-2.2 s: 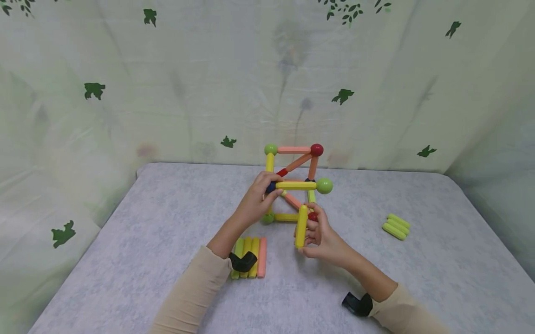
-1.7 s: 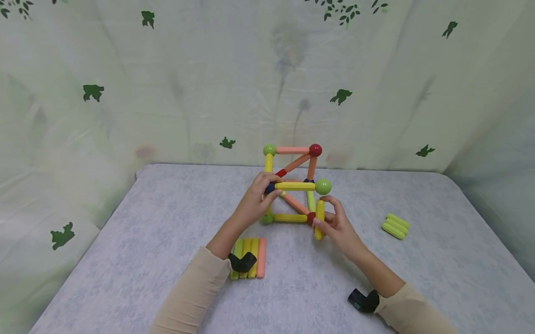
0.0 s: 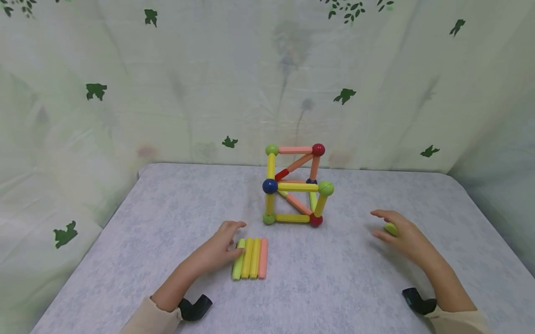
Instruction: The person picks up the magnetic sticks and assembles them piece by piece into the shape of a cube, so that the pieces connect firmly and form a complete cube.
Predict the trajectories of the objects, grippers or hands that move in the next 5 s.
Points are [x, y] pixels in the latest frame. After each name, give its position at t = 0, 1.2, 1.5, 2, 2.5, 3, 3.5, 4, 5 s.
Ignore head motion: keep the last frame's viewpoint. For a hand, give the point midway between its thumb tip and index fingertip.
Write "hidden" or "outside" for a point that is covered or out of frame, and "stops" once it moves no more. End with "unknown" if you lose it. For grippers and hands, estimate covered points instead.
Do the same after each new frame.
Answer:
long lime green magnetic stick: [239, 259] [262, 220] [276, 215] [288, 209] [283, 213] [285, 215] [288, 210] [290, 202] [291, 201]
short lime green magnetic stick: [392, 230] [339, 217] [310, 213] stops
left hand: [239, 235] [252, 217] [264, 213] [276, 207] [282, 207] [282, 213] [275, 203] [272, 191] [270, 189]
right hand: [364, 223] [327, 215] [299, 216] [293, 216] [293, 215] [292, 217] [288, 214] [289, 210] [300, 201]

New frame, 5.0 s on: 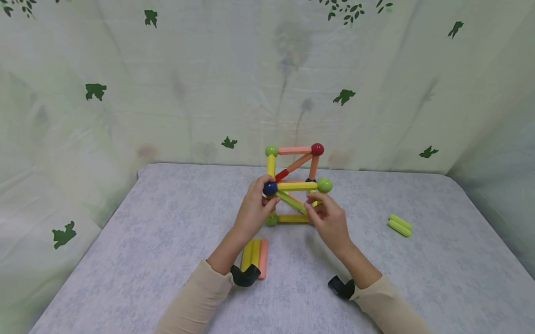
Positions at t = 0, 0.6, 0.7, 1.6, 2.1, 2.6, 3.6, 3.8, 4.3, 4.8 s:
magnetic stick and ball cube frame: [295, 185] [297, 185] [298, 186] [307, 190] [308, 191] [302, 190] stops
long yellow magnetic stick: [318, 202] [318, 206] [316, 208] [290, 218] [290, 220] [275, 213] [270, 210] stops
long lime green magnetic stick: [291, 201] [289, 199] [288, 199] [280, 192] [281, 204] hidden hidden hidden hidden hidden
short lime green magnetic stick: [308, 212] [306, 214] [305, 214] [285, 219] hidden hidden hidden hidden hidden hidden
long pink magnetic stick: [263, 259] [263, 259] [263, 259] [263, 259] [263, 259] [263, 259] [263, 261] [263, 261] [285, 231] [306, 197]
left hand: [269, 189] [267, 186] [266, 183] [261, 165] [292, 199] [276, 195] [267, 194] stops
right hand: [299, 201] [313, 192] [311, 194] [284, 206] [337, 185] [323, 195] [259, 260] [259, 262] [280, 234] [302, 201]

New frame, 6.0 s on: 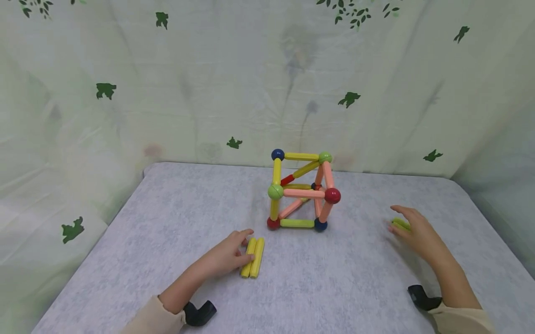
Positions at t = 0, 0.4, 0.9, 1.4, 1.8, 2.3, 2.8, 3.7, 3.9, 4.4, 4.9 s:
long yellow magnetic stick: [249, 257] [259, 264] [279, 265] [281, 244] [285, 220] [293, 217] [293, 216] [295, 206] stops
short lime green magnetic stick: [401, 228] [398, 230] [377, 238] [364, 232] [321, 225] [312, 221] stops
long yellow magnetic stick: [257, 257] [270, 261] [296, 268] stops
short lime green magnetic stick: [403, 223] [404, 228] [384, 235] [375, 236] stops
left hand: [247, 241] [259, 255] [278, 257] [276, 233] [276, 220] [283, 217] [283, 216] [272, 194] [272, 195] [272, 223] [295, 261]
right hand: [381, 218] [386, 229] [366, 238] [350, 235] [310, 228] [299, 224] [292, 222] [293, 213] [294, 213] [324, 223] [356, 229]

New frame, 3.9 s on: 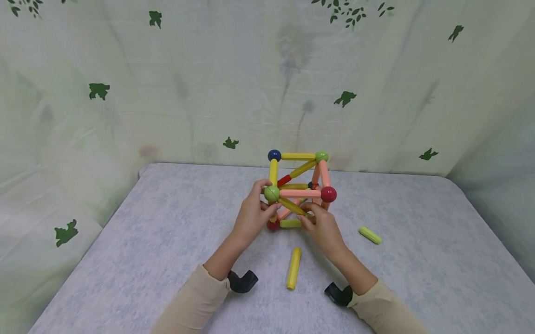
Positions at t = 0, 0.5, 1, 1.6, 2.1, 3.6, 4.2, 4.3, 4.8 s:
long yellow magnetic stick: [293, 268] [293, 268] [294, 267] [292, 248] [283, 201] [289, 167] [294, 161] [294, 161] [291, 156]
short lime green magnetic stick: [370, 236] [370, 236] [369, 234] [355, 196] [326, 174] [317, 182] stops
left hand: [269, 195] [269, 223] [292, 261] [291, 243] [274, 191] [279, 161] [281, 147] [281, 148] [275, 149]
right hand: [291, 213] [321, 223] [353, 229] [342, 194] [315, 173] [305, 182] [300, 179] [298, 174] [289, 161]

